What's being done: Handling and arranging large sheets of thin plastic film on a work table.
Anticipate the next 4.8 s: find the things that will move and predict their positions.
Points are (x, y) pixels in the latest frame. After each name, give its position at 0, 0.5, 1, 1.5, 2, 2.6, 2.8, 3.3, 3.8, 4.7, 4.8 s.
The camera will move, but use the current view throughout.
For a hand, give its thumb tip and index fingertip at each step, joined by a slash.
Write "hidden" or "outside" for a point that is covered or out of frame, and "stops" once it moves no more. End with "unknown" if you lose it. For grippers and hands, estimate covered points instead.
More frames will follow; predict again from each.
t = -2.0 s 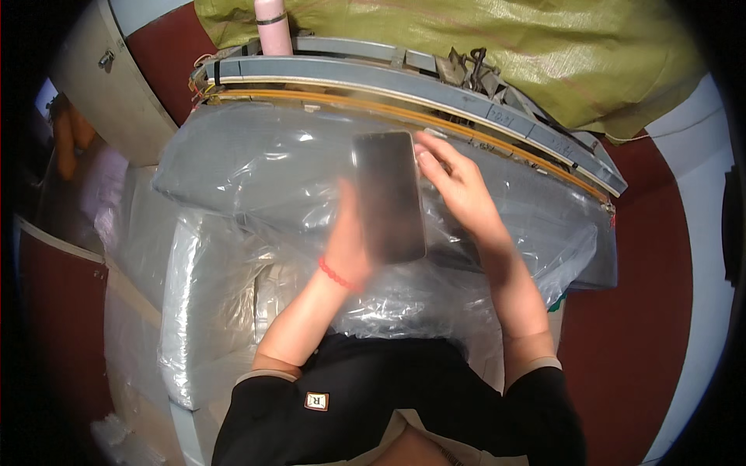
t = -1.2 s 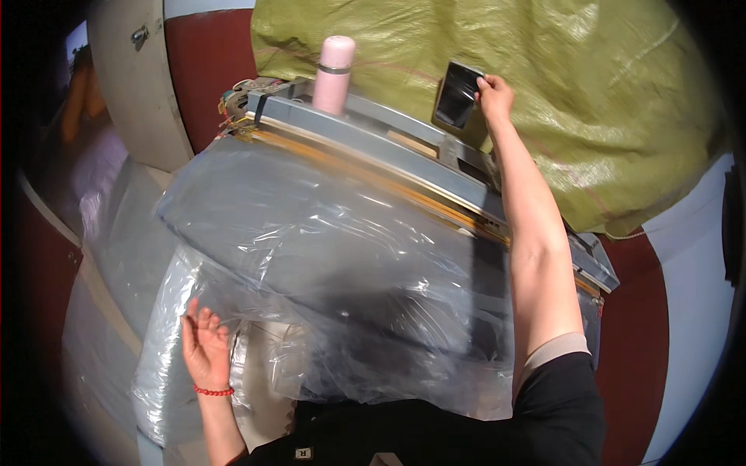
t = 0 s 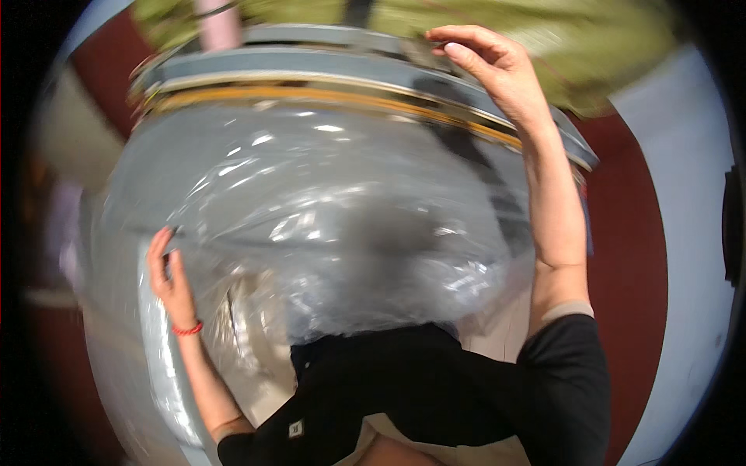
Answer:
large clear plastic film sheet: (338, 227) (424, 233) (397, 231) (435, 229) (394, 262) (379, 238) (377, 242) (387, 249) (404, 244) (420, 208) (421, 206)
left hand: (174, 253)/(168, 234) (234, 179)/(232, 147) (475, 219)/(477, 211) (538, 264)/(542, 258) (177, 276)/(190, 256) (254, 211)/(247, 172) (276, 164)/(276, 138) (281, 144)/(273, 143) (291, 138)/(286, 137) (204, 97)/(202, 107) (204, 96)/(202, 105)
right hand: (455, 49)/(439, 37) (580, 210)/(578, 211) (558, 199)/(560, 204) (569, 195)/(568, 200) (571, 196)/(569, 201) (586, 220)/(585, 227) (584, 221)/(584, 228) (583, 226)/(581, 228) (606, 237)/(604, 235) (557, 161)/(564, 166) (557, 161)/(565, 165)

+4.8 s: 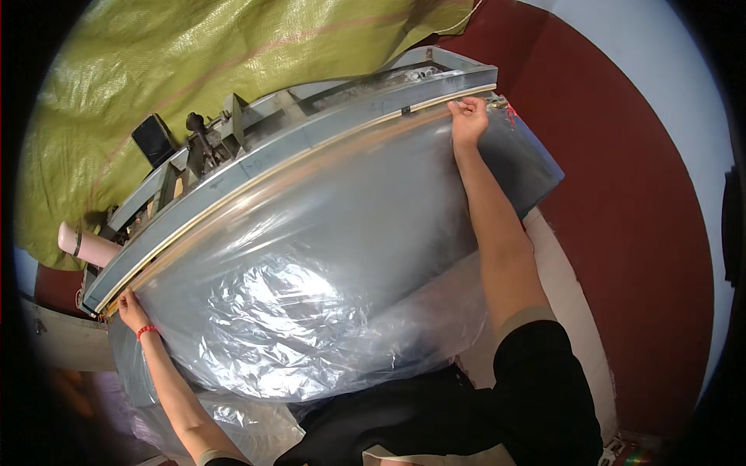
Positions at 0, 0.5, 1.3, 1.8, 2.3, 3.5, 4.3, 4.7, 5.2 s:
large clear plastic film sheet: (315, 274) (322, 272) (293, 317) (257, 362) (335, 307) (341, 317) (332, 309) (313, 315) (308, 313)
left hand: (125, 287)/(129, 295) (118, 297)/(123, 296) (144, 323)/(146, 323) (151, 342)/(133, 327) (198, 385)/(181, 373) (233, 309)/(237, 301) (204, 320)/(192, 308) (173, 316)/(167, 312) (148, 317)/(139, 303)
right hand: (450, 101)/(463, 99) (484, 92)/(481, 96) (535, 115)/(540, 109) (211, 315)/(218, 302) (453, 163)/(458, 163) (449, 166)/(451, 168) (490, 167)/(490, 172) stops

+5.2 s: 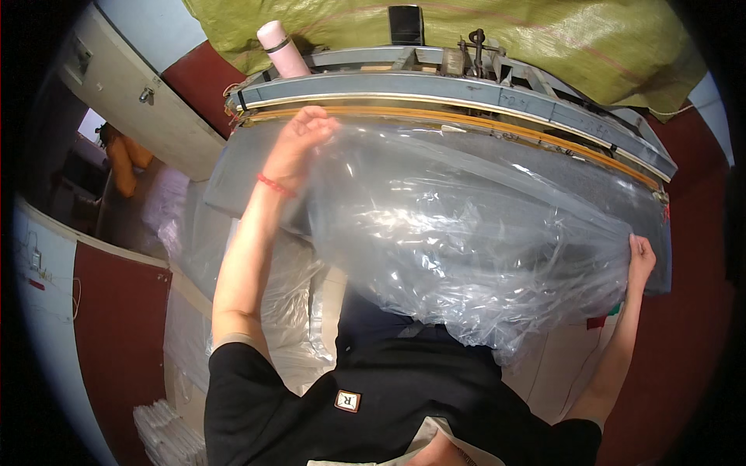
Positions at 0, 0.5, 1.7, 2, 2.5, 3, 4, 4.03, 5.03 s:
large clear plastic film sheet: (460, 233) (472, 248) (441, 232) (460, 262) (502, 266) (442, 262) (465, 281) stops
left hand: (328, 131)/(326, 116) (333, 170)/(338, 162) (219, 122)/(220, 123) (204, 226)/(209, 227) (447, 176)/(466, 145) (311, 131)/(309, 129) (239, 119)/(244, 112) (230, 121)/(234, 113) (432, 170)/(444, 165)
right hand: (634, 236)/(633, 240) (633, 234)/(631, 239) (638, 231)/(636, 233) (628, 232)/(627, 232) (561, 235)/(565, 218) (484, 240)/(485, 243) (626, 343)/(626, 340) (628, 348)/(628, 344) (565, 301)/(566, 300)

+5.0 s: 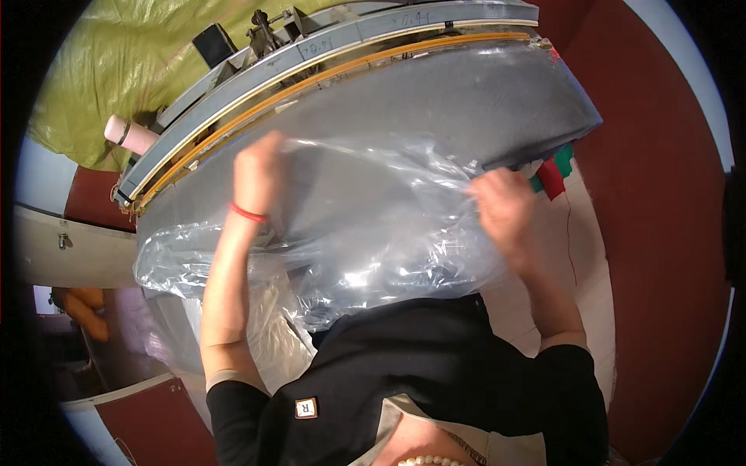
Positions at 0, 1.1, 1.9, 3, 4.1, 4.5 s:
large clear plastic film sheet: (356, 233) (355, 216) (321, 234) (285, 219) (360, 199) (360, 199)
large clear plastic film sheet: hidden hidden hidden (172, 375) (161, 373) (129, 360)
left hand: (278, 153)/(286, 142) (234, 138)/(238, 143) (166, 300)/(169, 292) (130, 266)/(130, 264) (126, 357)/(123, 355) (85, 361)/(65, 324)
right hand: (480, 192)/(480, 191) (420, 131)/(416, 100) (576, 65)/(575, 65) (568, 59)/(579, 57) (247, 106)/(232, 92) (158, 339)/(167, 338)

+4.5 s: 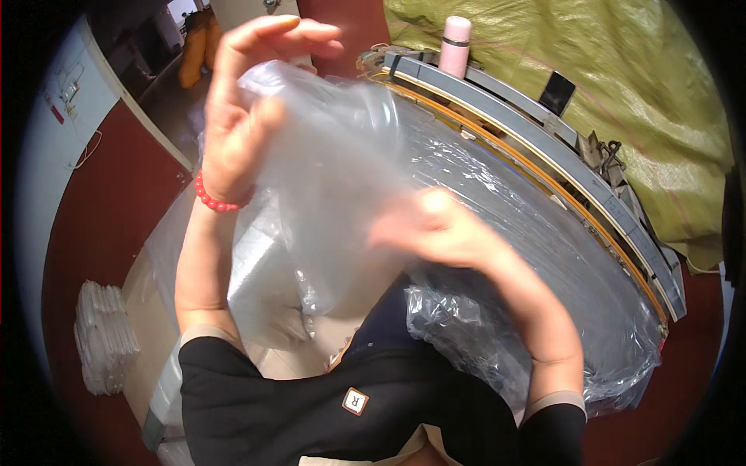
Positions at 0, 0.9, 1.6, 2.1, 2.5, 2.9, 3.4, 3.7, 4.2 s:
large clear plastic film sheet: (326, 186) (329, 189) (398, 253) (513, 275) (526, 291) (541, 318) (544, 321) (511, 293) (456, 271)
left hand: (313, 113)/(329, 48) (217, 325)/(220, 305) (499, 206)/(494, 199) (569, 241)/(566, 237) (588, 258)/(584, 258) (524, 256)/(523, 257) (464, 223)/(467, 230) (362, 121)/(361, 117) (384, 153)/(378, 141)
right hand: (393, 228)/(388, 232) (594, 262)/(591, 259) (561, 279)/(571, 257) (610, 271)/(592, 273) (617, 276)/(606, 274) (634, 357)/(633, 360) (642, 364)/(642, 371) (644, 365)/(644, 364) (646, 371)/(645, 375)

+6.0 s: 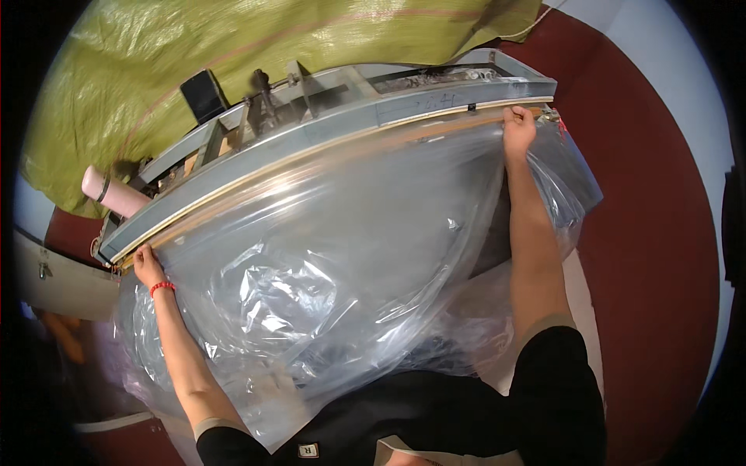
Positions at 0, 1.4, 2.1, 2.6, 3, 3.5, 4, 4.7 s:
large clear plastic film sheet: (315, 274) (287, 328) (333, 307) (334, 316) (318, 325) (348, 294) (333, 309) (339, 287)
left hand: (145, 243)/(149, 248) (147, 302)/(150, 299) (235, 364)/(211, 339) (270, 259)/(261, 247) (174, 292)/(168, 277) (243, 334)/(222, 300) (201, 278)/(197, 273) (181, 243)/(183, 244)
right hand: (507, 107)/(511, 110) (406, 175)/(410, 134) (502, 177)/(508, 180) (509, 174)/(511, 177) (509, 174)/(513, 177) (537, 180)/(540, 183) (539, 181)/(541, 184) (547, 158)/(542, 156)

